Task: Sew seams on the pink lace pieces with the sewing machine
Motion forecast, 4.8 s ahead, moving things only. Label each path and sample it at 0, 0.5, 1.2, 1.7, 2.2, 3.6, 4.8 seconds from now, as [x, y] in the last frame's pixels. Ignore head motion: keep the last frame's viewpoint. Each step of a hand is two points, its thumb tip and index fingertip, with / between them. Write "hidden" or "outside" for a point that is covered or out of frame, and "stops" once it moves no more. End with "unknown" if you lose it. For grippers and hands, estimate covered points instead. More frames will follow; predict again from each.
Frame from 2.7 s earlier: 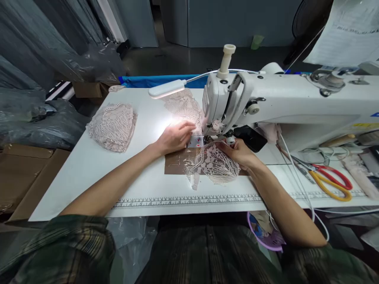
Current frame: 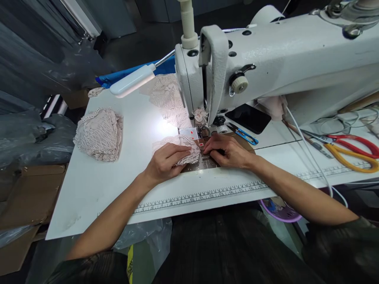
left hand: [187, 160]/[192, 156] [193, 168]/[196, 164] [192, 166]/[194, 166] [194, 168]/[193, 167] [193, 166]/[195, 166] [194, 167]/[194, 150] [197, 155]/[199, 143]
right hand: [211, 153]/[203, 157] [209, 160]/[196, 162] [207, 151]/[193, 148] [206, 153]/[193, 151] [209, 160]/[194, 160] [207, 159]/[195, 160] [209, 154]/[199, 152]

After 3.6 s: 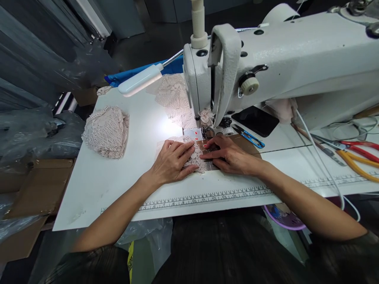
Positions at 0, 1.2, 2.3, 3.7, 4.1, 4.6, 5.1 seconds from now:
pink lace piece: [185, 153] [183, 145] [181, 146] [181, 142] [180, 139] [179, 138] [183, 137]
left hand: [197, 168]/[198, 151] [201, 156]/[203, 144] [204, 157]/[203, 144] [201, 154]/[204, 144] [202, 150]/[204, 140] [204, 146]/[203, 136] [196, 145]/[200, 145]
right hand: [211, 160]/[199, 161] [213, 155]/[203, 153] [213, 154]/[202, 154] [213, 153]/[203, 150] [214, 150]/[203, 145] [219, 144]/[210, 135] [222, 142]/[212, 136]

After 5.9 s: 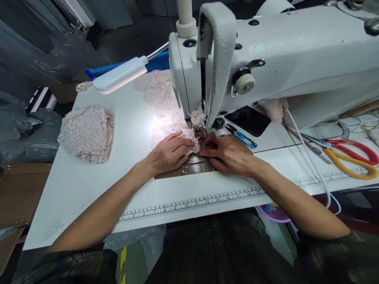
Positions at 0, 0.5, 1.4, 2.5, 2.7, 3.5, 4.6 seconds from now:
pink lace piece: [176, 138] [176, 138] [174, 138] [174, 139] [173, 138] [171, 135] [168, 132]
left hand: [187, 153]/[192, 152] [188, 153]/[190, 153] [192, 155]/[197, 154] [196, 162]/[198, 156] [195, 162]/[197, 155] [194, 159]/[195, 146] [192, 155]/[194, 138]
right hand: [209, 158]/[197, 155] [209, 158]/[197, 156] [209, 152]/[196, 144] [209, 154]/[196, 149] [209, 153]/[197, 146] [207, 150]/[197, 143] [210, 135]/[213, 141]

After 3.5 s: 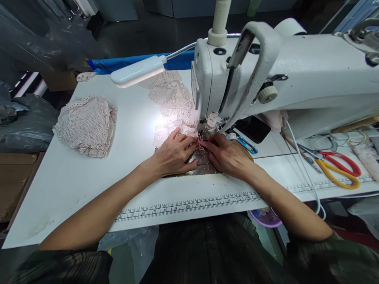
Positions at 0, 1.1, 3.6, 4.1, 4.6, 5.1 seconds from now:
pink lace piece: [176, 135] [173, 131] [170, 141] [172, 145] stops
left hand: [197, 160]/[199, 147] [196, 156]/[198, 139] [179, 133]/[178, 124] [187, 137]/[181, 139] [185, 132]/[183, 139] [184, 142]/[188, 126]
right hand: [210, 152]/[201, 145] [216, 138]/[216, 144] unknown

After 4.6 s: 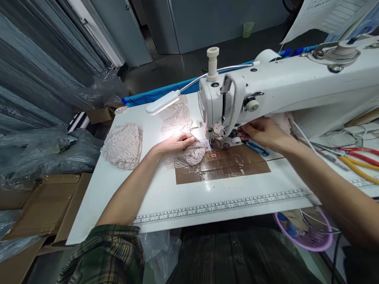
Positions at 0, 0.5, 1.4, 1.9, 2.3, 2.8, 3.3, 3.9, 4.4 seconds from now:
pink lace piece: [188, 155] [190, 155] [188, 159] [185, 158] [186, 158] [184, 150] [195, 127] [195, 130] [195, 130]
blue thread snips: [256, 148] [253, 147] [216, 145] [208, 146] [210, 146] [252, 150] [255, 150] [257, 151] [259, 151]
left hand: [198, 141]/[197, 148] [198, 150]/[200, 136] [206, 151]/[207, 140] [204, 149]/[206, 137] [205, 149]/[205, 137] [190, 140]/[185, 141] [193, 130]/[196, 128] [125, 156]/[122, 151] [141, 155]/[141, 160]
right hand: [246, 129]/[242, 131] [252, 152]/[249, 146] [217, 150]/[218, 152] [207, 149]/[213, 153] [208, 145]/[212, 152] [240, 149]/[248, 154] [248, 148]/[255, 148] unknown

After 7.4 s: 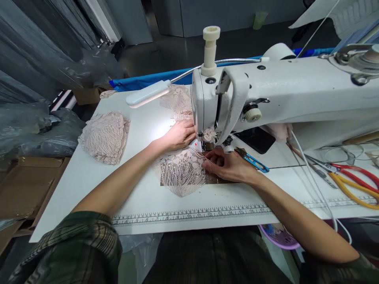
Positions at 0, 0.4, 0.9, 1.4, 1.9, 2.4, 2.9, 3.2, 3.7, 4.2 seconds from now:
pink lace piece: [184, 171] [189, 173] [188, 167] [177, 163] [178, 161] [179, 160] [177, 162] [177, 161] [179, 164] [179, 163]
left hand: [199, 139]/[199, 140] [196, 159]/[195, 155] [194, 170]/[198, 160] [196, 171]/[197, 171] [196, 170]/[199, 170] [197, 169]/[201, 169] [195, 169]/[200, 169] [196, 170]/[201, 170] [195, 166]/[199, 157] [195, 166]/[200, 156]
right hand: [203, 166]/[208, 162] [209, 161]/[208, 160] [210, 168]/[213, 165] [213, 159]/[209, 158] [209, 161]/[200, 153] [211, 163]/[201, 155] [214, 164]/[202, 158] [210, 169]/[200, 164] stops

